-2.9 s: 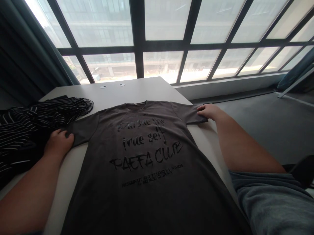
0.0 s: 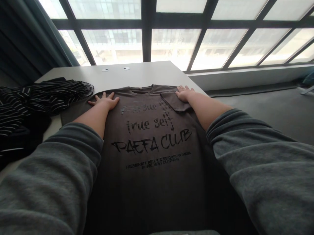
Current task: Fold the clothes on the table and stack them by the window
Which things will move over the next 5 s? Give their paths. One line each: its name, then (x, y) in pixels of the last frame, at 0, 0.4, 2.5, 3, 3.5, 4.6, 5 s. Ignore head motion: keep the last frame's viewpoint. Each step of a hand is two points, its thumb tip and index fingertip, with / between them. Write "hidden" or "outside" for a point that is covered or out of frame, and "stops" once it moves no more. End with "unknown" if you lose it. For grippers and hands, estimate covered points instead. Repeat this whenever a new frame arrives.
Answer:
left hand: (120, 97)/(113, 93) (119, 97)/(113, 94) outside outside unknown
right hand: (174, 92)/(177, 87) (175, 89)/(178, 84) (286, 225)/(269, 218) outside/(255, 216) (277, 223)/(253, 204) (180, 128)/(184, 119) (194, 143)/(199, 131)

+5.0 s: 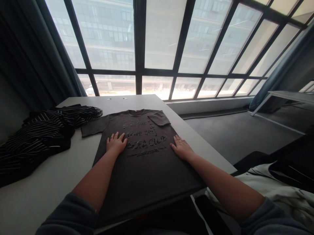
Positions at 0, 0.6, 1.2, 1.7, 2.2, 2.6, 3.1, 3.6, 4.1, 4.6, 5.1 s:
right hand: (171, 144)/(174, 137) (162, 135)/(166, 132) (163, 136)/(166, 130) (165, 137)/(167, 130) (165, 133)/(170, 129) (168, 134)/(170, 131) (171, 130)/(171, 129) (171, 131)/(171, 130) (161, 133)/(165, 128) (166, 143)/(171, 136) (177, 173)/(177, 159)

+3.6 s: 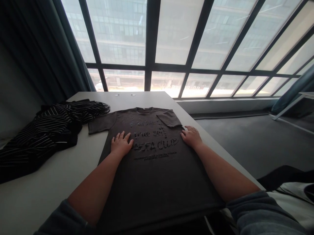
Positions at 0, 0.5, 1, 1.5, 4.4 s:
right hand: (181, 133)/(182, 131) (170, 134)/(175, 129) (176, 146)/(181, 138) (188, 182)/(188, 166) (141, 153)/(137, 142)

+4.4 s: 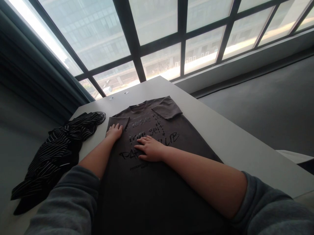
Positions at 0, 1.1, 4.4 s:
right hand: (138, 158)/(134, 146) (140, 157)/(135, 146) (129, 121)/(131, 116)

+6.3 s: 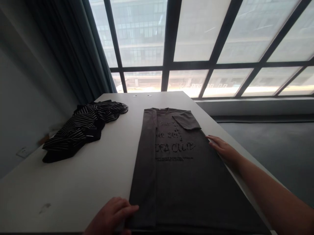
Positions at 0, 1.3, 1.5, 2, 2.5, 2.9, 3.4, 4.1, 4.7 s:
dark gray printed T-shirt: (173, 155) (171, 163) (171, 162) (170, 162) (168, 159) (170, 155) (170, 150) stops
left hand: (128, 220)/(137, 202) (142, 109)/(143, 109) (143, 108)/(143, 108) (145, 110)/(144, 108) (152, 114)/(150, 113) (155, 132)/(152, 126) (158, 170)/(156, 154) (149, 218)/(155, 197) (150, 218)/(153, 221)

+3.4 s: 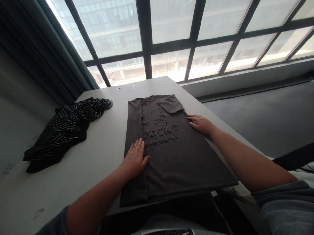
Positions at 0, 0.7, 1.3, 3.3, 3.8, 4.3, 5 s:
dark gray printed T-shirt: (158, 136) (158, 137) (158, 137) (151, 139) (154, 140) (153, 140) (151, 139)
left hand: (148, 156)/(145, 142) (143, 197)/(145, 178) (143, 196)/(146, 198) (194, 172)/(188, 171) (179, 185)/(177, 183) (179, 192)/(182, 184) (140, 187)/(143, 173)

